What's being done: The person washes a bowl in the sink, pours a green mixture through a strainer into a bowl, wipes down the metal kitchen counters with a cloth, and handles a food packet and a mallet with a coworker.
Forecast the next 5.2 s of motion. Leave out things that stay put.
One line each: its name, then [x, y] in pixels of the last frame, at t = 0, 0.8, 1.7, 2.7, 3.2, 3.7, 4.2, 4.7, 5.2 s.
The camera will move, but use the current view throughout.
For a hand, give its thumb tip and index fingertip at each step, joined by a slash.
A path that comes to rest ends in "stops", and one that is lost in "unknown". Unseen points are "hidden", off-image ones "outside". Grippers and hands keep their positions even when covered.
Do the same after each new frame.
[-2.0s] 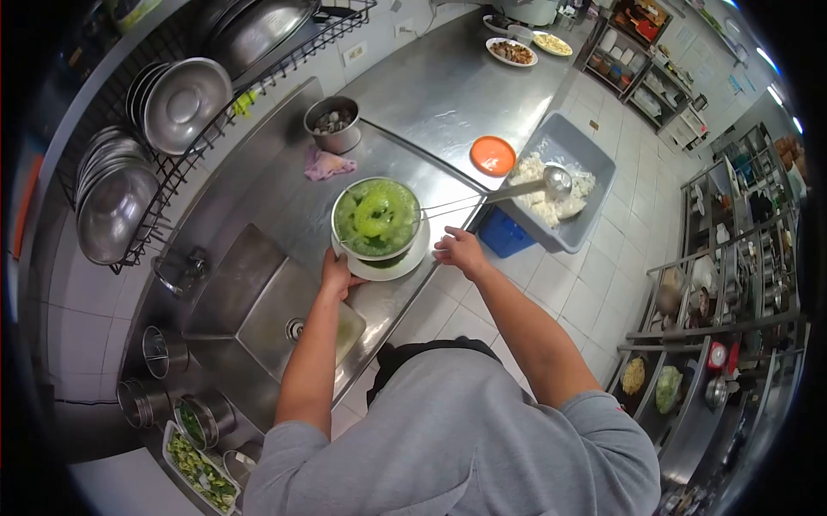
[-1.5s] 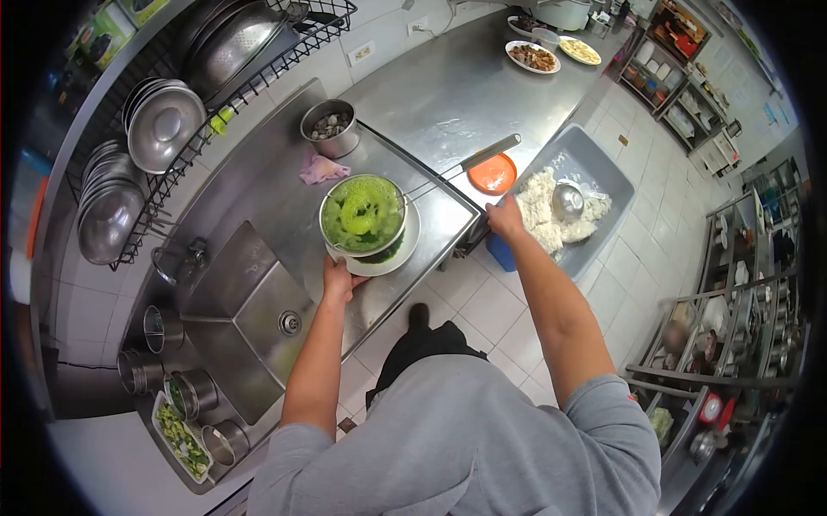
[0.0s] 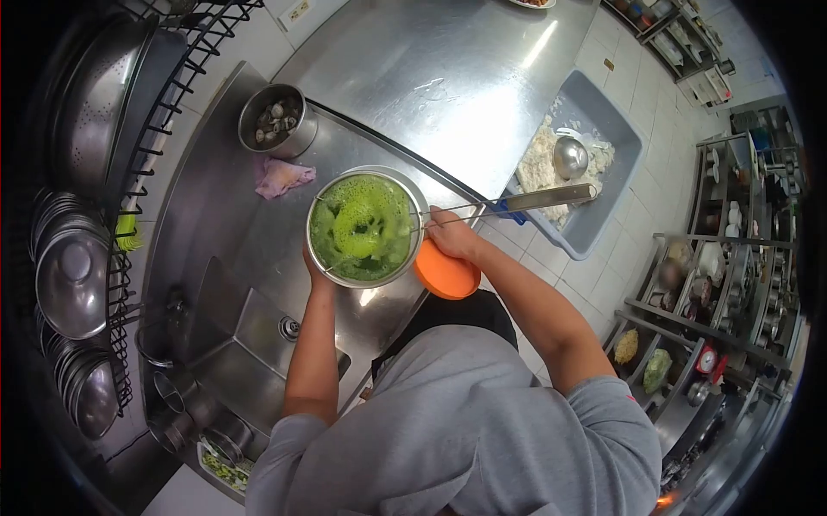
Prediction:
metal strainer with green pulp: [364, 228] [482, 216] [690, 229] [735, 172] [747, 160] [756, 169] [763, 189] [764, 211] [764, 220]
shallow white bowl: [377, 224] [470, 213] [659, 238] [716, 172] [731, 161] [743, 169] [750, 187] [752, 205] [752, 214]
round orange lid: [447, 268] [543, 288] [683, 291] [730, 214] [743, 193] [751, 191] [755, 204] [754, 213] [756, 213]
left hand: [323, 230]/[325, 216] [426, 203]/[431, 193] [677, 212]/[677, 201] [727, 157]/[726, 154] [740, 147]/[739, 145] [750, 157]/[749, 155] [758, 180]/[758, 178] [761, 203]/[761, 202] [761, 215]/[761, 217]
right hand: [427, 223]/[425, 217] [540, 233]/[529, 227] [691, 260]/[685, 258] [733, 199]/[728, 200] [745, 184]/[741, 185] [753, 189]/[750, 189] [758, 206]/[755, 207] [757, 221]/[754, 221] [757, 225]/[754, 225]

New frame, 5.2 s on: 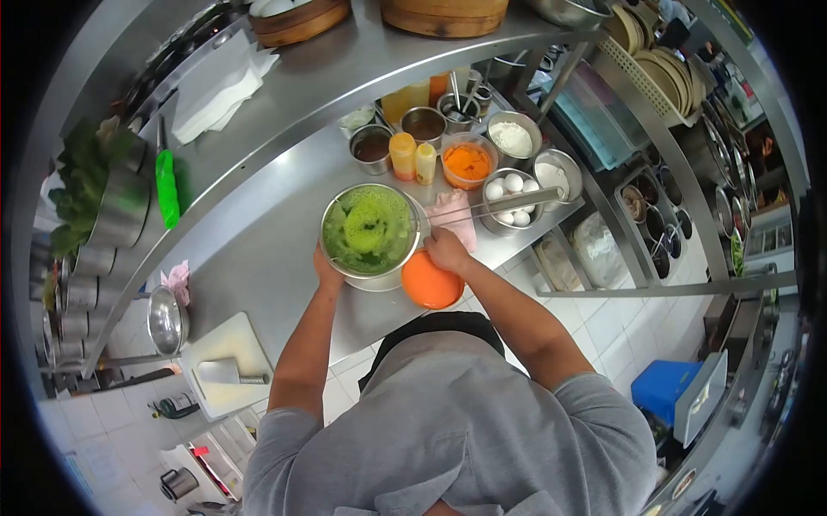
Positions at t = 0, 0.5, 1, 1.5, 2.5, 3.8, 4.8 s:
metal strainer with green pulp: [371, 230] [365, 207] stops
shallow white bowl: [379, 255] [377, 242] [372, 227] stops
round orange lid: [432, 279] [422, 288] [418, 291] [397, 317] [450, 208] stops
pale pink cloth: [452, 217] [452, 217] [452, 217] [432, 255] [489, 272] [192, 289] [283, 351]
left hand: [348, 241]/[337, 228] [340, 214]/[333, 204] [394, 294]/[384, 295] [372, 330]/[371, 332] [403, 373]/[405, 378] [303, 460]/[306, 459] [267, 462]/[271, 462]
right hand: [427, 237]/[430, 238] [424, 237]/[429, 247] [422, 257]/[431, 258] [432, 270]/[431, 240] [503, 287]/[492, 268] [191, 284]/[186, 290] [285, 419]/[291, 417]

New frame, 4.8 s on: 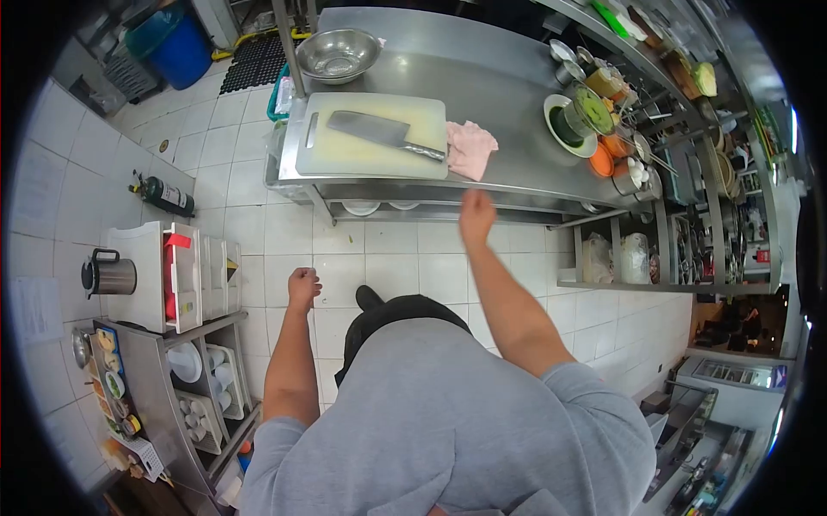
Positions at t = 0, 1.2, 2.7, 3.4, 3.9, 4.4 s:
pale pink cloth: [470, 148] [470, 148] [470, 148] [475, 186] [556, 208] [371, 188]
left hand: [312, 270]/[313, 273] [434, 412]/[427, 407] [441, 358]/[438, 356] [543, 311]/[532, 313] [523, 275]/[519, 280] [473, 267]/[463, 261]
right hand: [472, 191]/[467, 196] [472, 469]/[471, 468] [506, 356]/[509, 357] [497, 204]/[491, 191] [543, 201]/[550, 197] [378, 204]/[370, 199]

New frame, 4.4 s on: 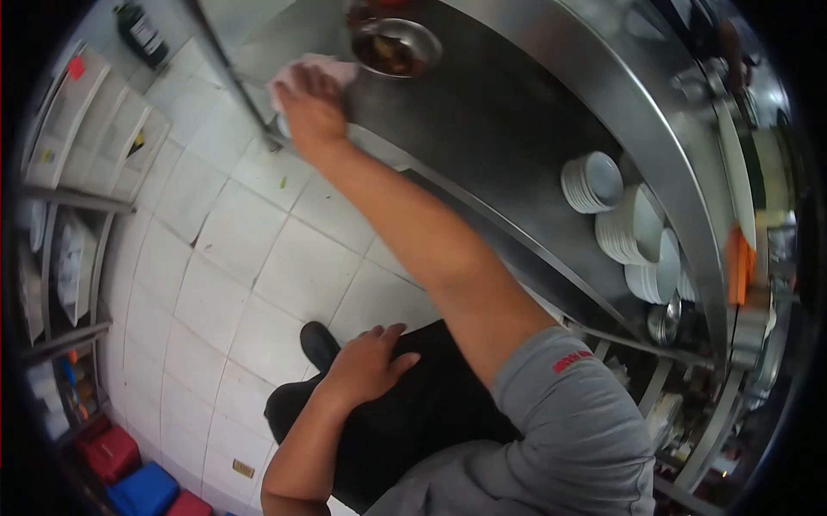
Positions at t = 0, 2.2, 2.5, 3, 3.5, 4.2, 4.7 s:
pale pink cloth: [314, 81] [527, 266] [403, 190] [545, 337] [720, 148] stops
left hand: [419, 360]/[406, 330] [442, 342]/[437, 303] [425, 368]/[414, 335] [393, 316]/[383, 279] [429, 484]/[413, 477] outside unknown
right hand: [293, 105]/[281, 83] [518, 273]/[520, 264] [412, 219]/[396, 205] [550, 338]/[547, 325] unknown

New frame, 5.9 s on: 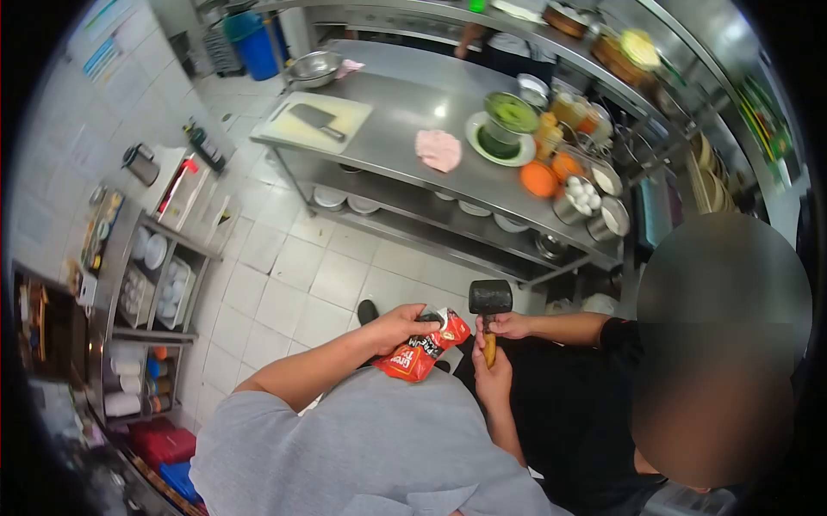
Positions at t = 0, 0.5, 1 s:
red food packet: [421, 346] [278, 301] [207, 279]
black mallet with wooden handle: [490, 312] [366, 280] [244, 231]
left hand: [439, 325]/[444, 321] [285, 274]/[299, 284] [199, 255]/[212, 255]
right hand: [475, 351]/[480, 354] [354, 309]/[363, 310] [246, 248]/[254, 246]

